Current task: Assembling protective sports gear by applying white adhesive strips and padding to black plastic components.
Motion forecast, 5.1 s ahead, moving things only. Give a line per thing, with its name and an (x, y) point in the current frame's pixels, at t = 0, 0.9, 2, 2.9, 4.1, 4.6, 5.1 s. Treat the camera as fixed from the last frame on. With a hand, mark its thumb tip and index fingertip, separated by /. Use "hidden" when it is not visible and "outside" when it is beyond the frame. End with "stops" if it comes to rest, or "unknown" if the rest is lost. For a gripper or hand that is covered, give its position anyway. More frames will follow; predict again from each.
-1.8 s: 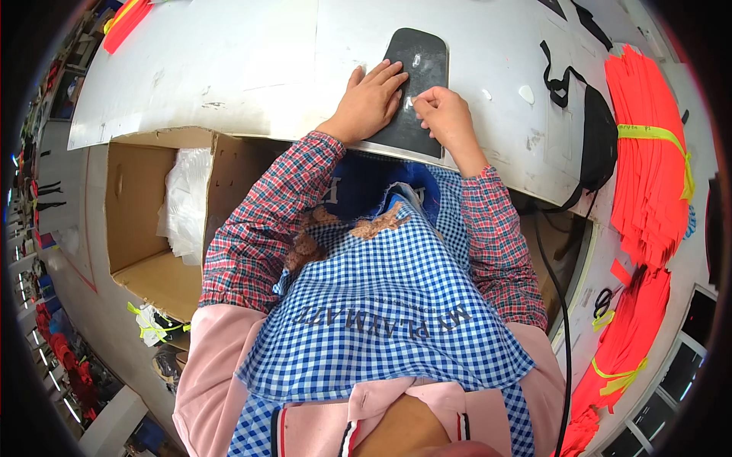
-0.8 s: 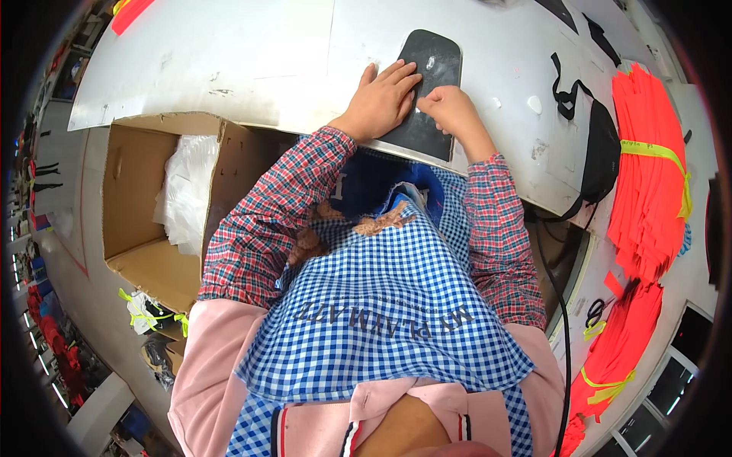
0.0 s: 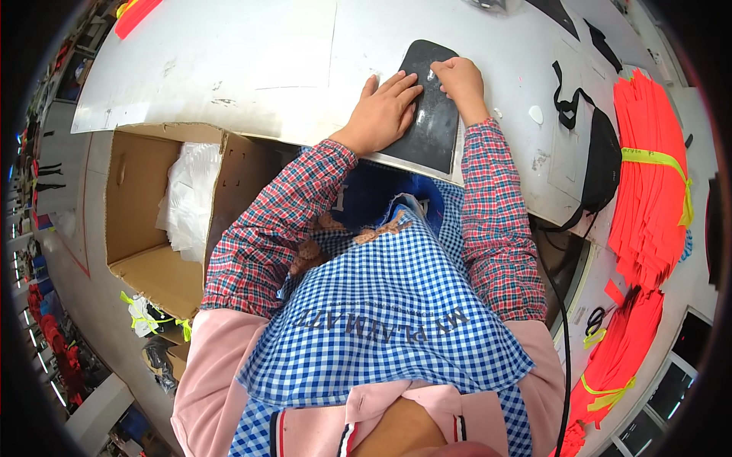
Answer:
black plastic template with two holes: (427, 104) (427, 104) (461, 121) (435, 122) (444, 123) (454, 128) (449, 119)
translucent white padding sheet: hidden hidden (422, 104) (412, 89) (298, 21) (142, 172) (200, 187)
small white chalk piece: (431, 72) (448, 82) (455, 156) (448, 133) (455, 133) (462, 139) (458, 131)
left hand: (410, 108)/(419, 87) (409, 106)/(416, 85) (411, 122)/(410, 120) (408, 120)/(410, 118) (226, 50)/(235, 52) (171, 197)/(171, 199) (225, 213)/(217, 206)
right hand: (430, 64)/(436, 72) (450, 84)/(453, 85) (473, 138)/(466, 139) (453, 138)/(439, 129) (461, 139)/(450, 132) (469, 142)/(456, 134) (466, 132)/(450, 125)

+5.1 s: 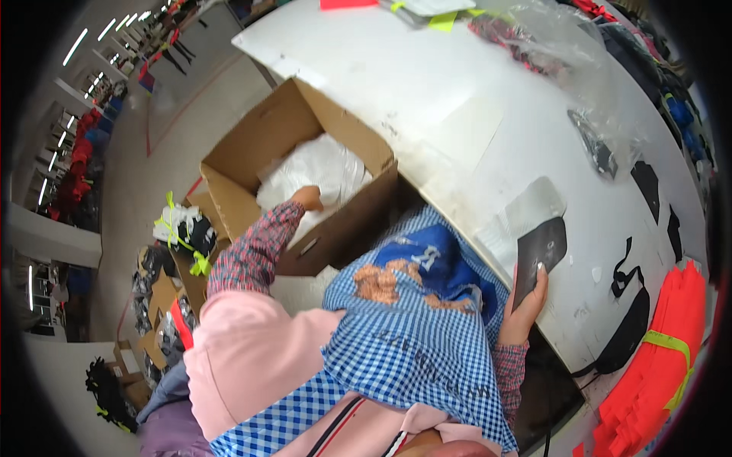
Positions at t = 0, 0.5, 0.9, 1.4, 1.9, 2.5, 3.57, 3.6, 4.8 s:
black plastic template with two holes: (540, 254) (534, 262) (538, 237) (533, 235) (529, 230) stops
small white chalk piece: (540, 266) (546, 271) (542, 238) (546, 242) (541, 243) (543, 246) (543, 249) (543, 249) (550, 233)
left hand: (320, 208)/(316, 198) (442, 176)/(448, 160) (497, 242)/(504, 212) (486, 254)/(501, 235) (481, 253)/(494, 233) (492, 246)/(505, 223) (488, 246)/(507, 223) (488, 248)/(507, 223) (499, 236)/(513, 211)
right hand: (545, 270)/(536, 259) (548, 273)/(543, 268) (547, 240)/(545, 241) (547, 242)/(548, 245) (542, 245)/(543, 247) (542, 247)/(543, 250) (543, 250)/(543, 253) (543, 251)/(543, 254) (551, 233)/(550, 237)

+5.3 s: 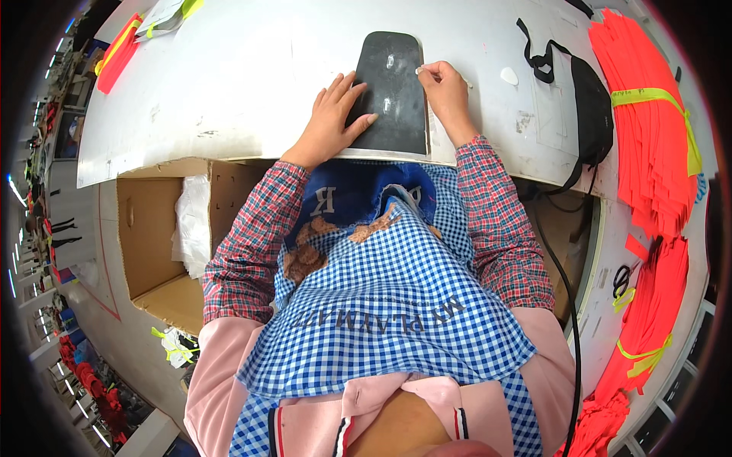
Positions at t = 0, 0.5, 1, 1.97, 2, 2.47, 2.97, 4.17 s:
small white chalk piece: (419, 71) (424, 73) (397, 98) (397, 103) (397, 103) (399, 62) (397, 67) (405, 72)
left hand: (370, 116)/(363, 85) (375, 103)/(376, 81) (378, 102)/(380, 79) unknown
right hand: (419, 71)/(423, 72) (424, 72)/(426, 76) (397, 99)/(403, 101) (395, 99)/(404, 105) (395, 100)/(404, 106) (396, 55)/(405, 62) (392, 61)/(403, 67) (408, 71)/(414, 74)

